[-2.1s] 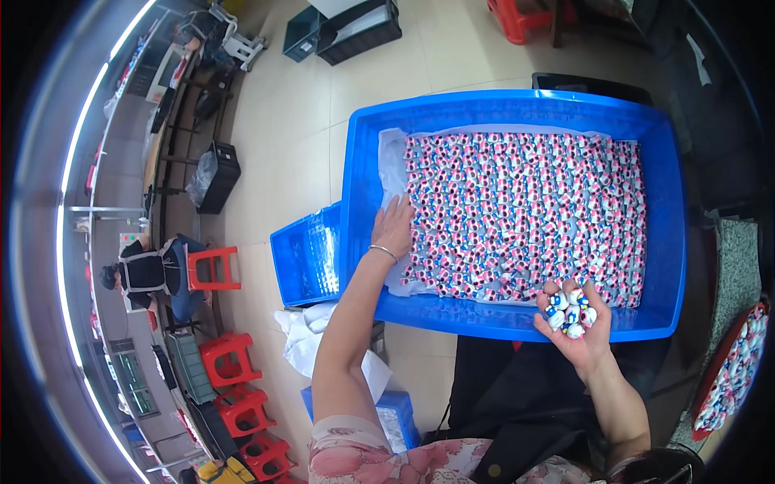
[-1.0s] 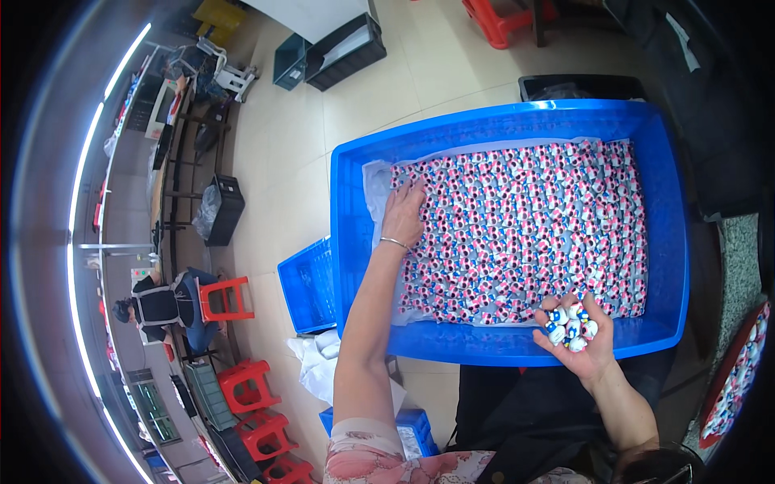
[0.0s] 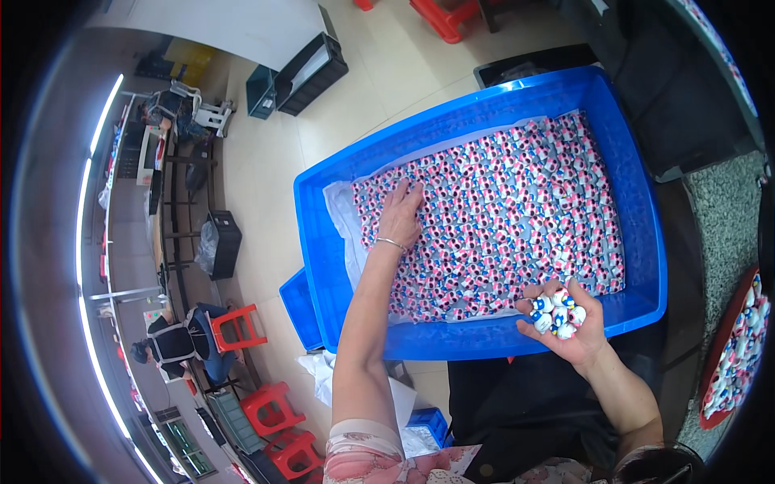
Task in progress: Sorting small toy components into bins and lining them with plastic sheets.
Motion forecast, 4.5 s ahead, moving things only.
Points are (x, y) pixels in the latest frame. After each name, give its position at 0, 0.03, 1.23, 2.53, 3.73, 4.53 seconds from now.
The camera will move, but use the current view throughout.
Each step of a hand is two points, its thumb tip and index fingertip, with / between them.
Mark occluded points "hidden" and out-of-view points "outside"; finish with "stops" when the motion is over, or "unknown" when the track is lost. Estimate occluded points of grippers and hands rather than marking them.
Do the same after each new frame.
first handful of small white, pink and blue toys: (557, 313) (559, 313) (582, 311) (583, 305) (532, 305) (431, 271)
left hand: (408, 213)/(422, 188) (409, 213)/(422, 187) (460, 193)/(474, 177) (513, 173)/(538, 156) (523, 296)/(537, 272) (357, 199)/(357, 188)
right hand: (574, 275)/(552, 292) (575, 276)/(554, 293) (599, 273)/(576, 290) (595, 273)/(574, 280) (546, 261)/(508, 268) (432, 229)/(403, 248)

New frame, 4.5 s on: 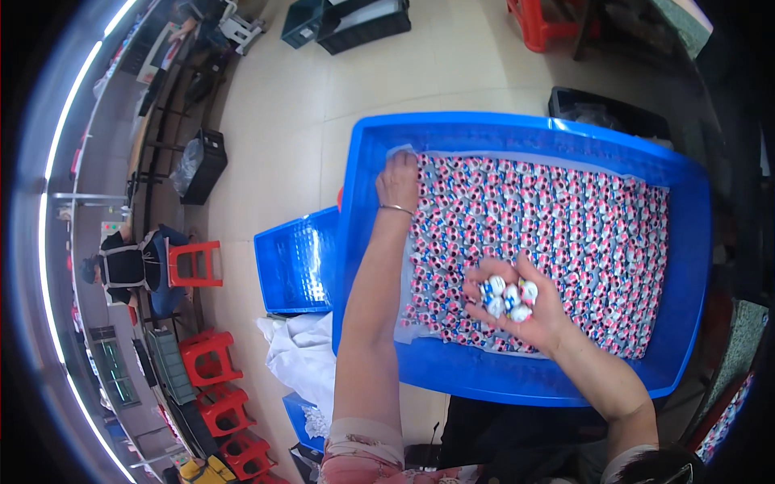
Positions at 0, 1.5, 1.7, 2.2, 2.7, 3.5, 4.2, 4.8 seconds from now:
first handful of small white, pink and blue toys: (509, 298) (502, 287) (506, 272) (505, 301) (493, 300) (498, 298) (510, 295) (499, 277)
left hand: (408, 170)/(413, 156) (403, 185)/(407, 177) (439, 205)/(440, 193) (501, 299)/(516, 288) (406, 198)/(413, 184) (397, 198)/(399, 179) (506, 291)/(519, 283) (494, 284)/(501, 269)
right hand: (524, 250)/(482, 260) (517, 240)/(479, 255) (525, 230)/(482, 238) (515, 247)/(479, 260) (512, 252)/(471, 268) (516, 253)/(476, 272) (517, 244)/(475, 254) (506, 240)/(468, 249)

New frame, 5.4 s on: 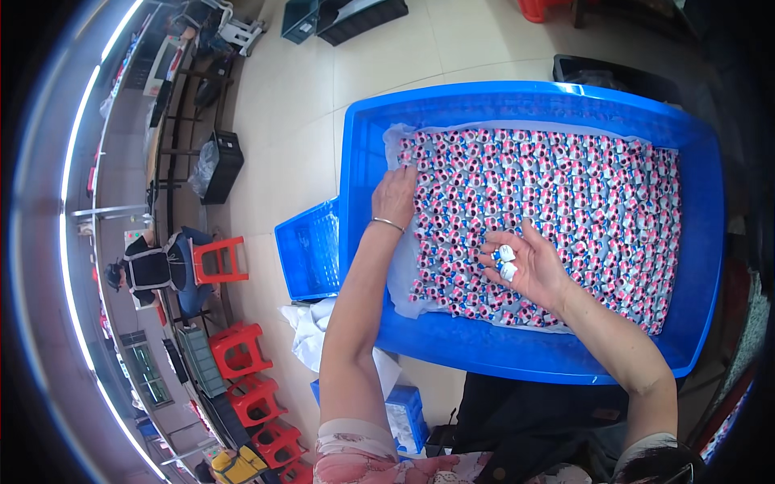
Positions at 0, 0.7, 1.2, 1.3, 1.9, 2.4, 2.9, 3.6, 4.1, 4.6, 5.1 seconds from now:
first handful of small white, pink and blue toys: (505, 261) (501, 256) (502, 241) (501, 247) (494, 245) hidden hidden hidden hidden hidden hidden
small white, pink and blue toy: hidden (501, 266) (422, 215) (412, 189) hidden hidden hidden hidden hidden hidden hidden
small white, pink and blue toy: hidden hidden hidden hidden hidden (414, 220) (407, 194) hidden hidden hidden hidden
left hand: (404, 191)/(413, 174) (501, 276)/(504, 260) (432, 225)/(433, 208) (407, 208)/(411, 191) (451, 231)/(462, 212) (419, 230)/(425, 213) (402, 219)/(412, 202) (393, 314)/(392, 307) (436, 322)/(438, 317) (485, 351)/(489, 340) (514, 347)/(520, 320)
right hand: (527, 217)/(490, 237) (526, 217)/(486, 228) (526, 213)/(490, 227) (527, 215)/(490, 230) (526, 216)/(485, 229) (536, 237)/(499, 250) (670, 414)/(680, 381) unknown

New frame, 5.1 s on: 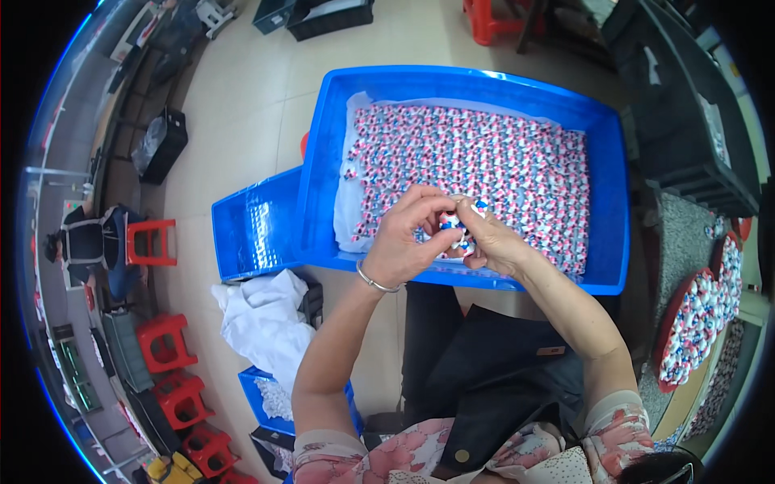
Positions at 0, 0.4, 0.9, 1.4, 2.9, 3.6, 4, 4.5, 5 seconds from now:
second handful of small white, pink and blue toys: (463, 230) (448, 219) (454, 230) (451, 225) (439, 233) (440, 234) (433, 241) (452, 245) (450, 238)
small white, pink and blue toy: (448, 223) (371, 197) (350, 155) hidden hidden hidden hidden hidden hidden
left hand: (455, 236)/(457, 207) (378, 206)/(378, 187) (343, 177)/(352, 163) (371, 185)/(374, 165) (445, 240)/(446, 221) (347, 209)/(350, 196) (431, 242)/(428, 227) (344, 221)/(351, 210) (400, 222)/(400, 204)
right hand: (456, 196)/(438, 214) (446, 190)/(437, 207) (455, 203)/(445, 220) (452, 202)/(441, 215) (430, 242)/(421, 228) (423, 238)/(425, 235) (423, 255)/(418, 227) (443, 236)/(431, 232) (447, 222)/(433, 215)

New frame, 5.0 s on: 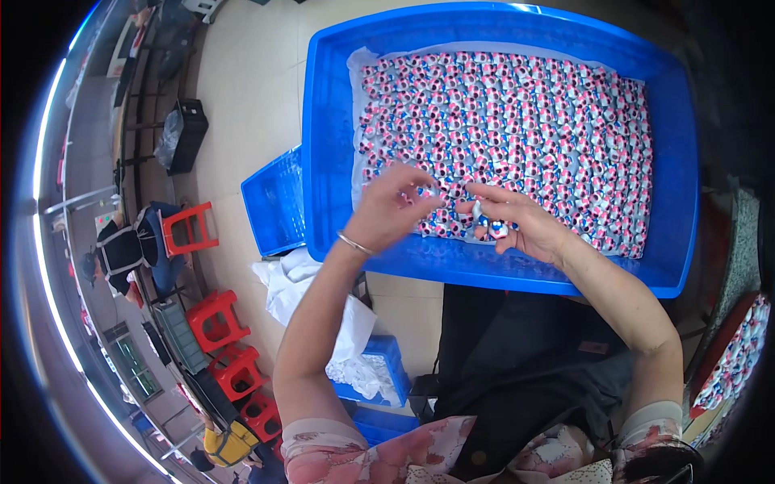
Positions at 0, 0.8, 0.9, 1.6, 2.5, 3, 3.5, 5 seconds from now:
second handful of small white, pink and blue toys: (489, 221) (497, 236) (497, 234) (500, 212) (514, 217) hidden hidden hidden
small white, pink and blue toy: (424, 191) (365, 186) (368, 186) hidden hidden hidden hidden hidden
small white, pink and blue toy: hidden hidden hidden (479, 213) (377, 192) hidden hidden hidden
small white, pink and blue toy: hidden hidden hidden hidden hidden (479, 223) (370, 203) hidden
left hand: (427, 203)/(425, 181) (359, 205)/(368, 188) (360, 206)/(369, 189) (451, 226)/(449, 202) (365, 216)/(373, 203) (482, 235)/(483, 210) (366, 211)/(367, 202) (375, 324)/(381, 326)
right hand: (483, 205)/(468, 190) (485, 206)/(468, 208) (485, 204)/(467, 207) (488, 176)/(463, 177) (515, 178)/(505, 206) (511, 172)/(462, 197) (523, 252)/(520, 223) (423, 299)/(412, 291)

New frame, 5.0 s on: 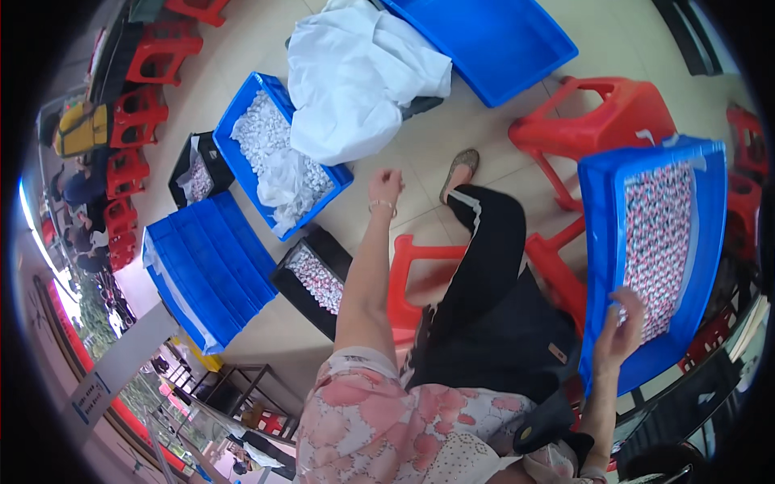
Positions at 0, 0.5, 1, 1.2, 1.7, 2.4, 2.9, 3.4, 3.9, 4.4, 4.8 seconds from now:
white plastic liner sheet: (351, 87) (353, 73) (337, 62) (323, 59) (235, 125) (183, 180) (170, 146) (224, 86) (402, 133) (572, 280) (599, 343)
crumpled white plastic sheets: (418, 70) (418, 70) (414, 63) (392, 52) (346, 60) (383, 80) (352, 71) stops
left hand: (398, 169)/(398, 175) (401, 95)/(392, 99) (368, 107)/(371, 111) (334, 106)/(340, 113) (144, 169)/(148, 165) (51, 305)/(51, 305) (117, 241)/(120, 237) (363, 102)/(378, 85) (390, 135)/(470, 81) (509, 224)/(551, 211) (588, 251)/(661, 235)
right hand: (614, 305)/(616, 294) (448, 114)/(447, 107) (386, 83)/(402, 76) (367, 79)/(374, 77) (332, 62)/(332, 65) (450, 65)/(453, 65) (382, 74)/(386, 44) (401, 149)/(384, 103) (569, 238)/(543, 210) (619, 293)/(621, 268) (637, 311)/(644, 284)

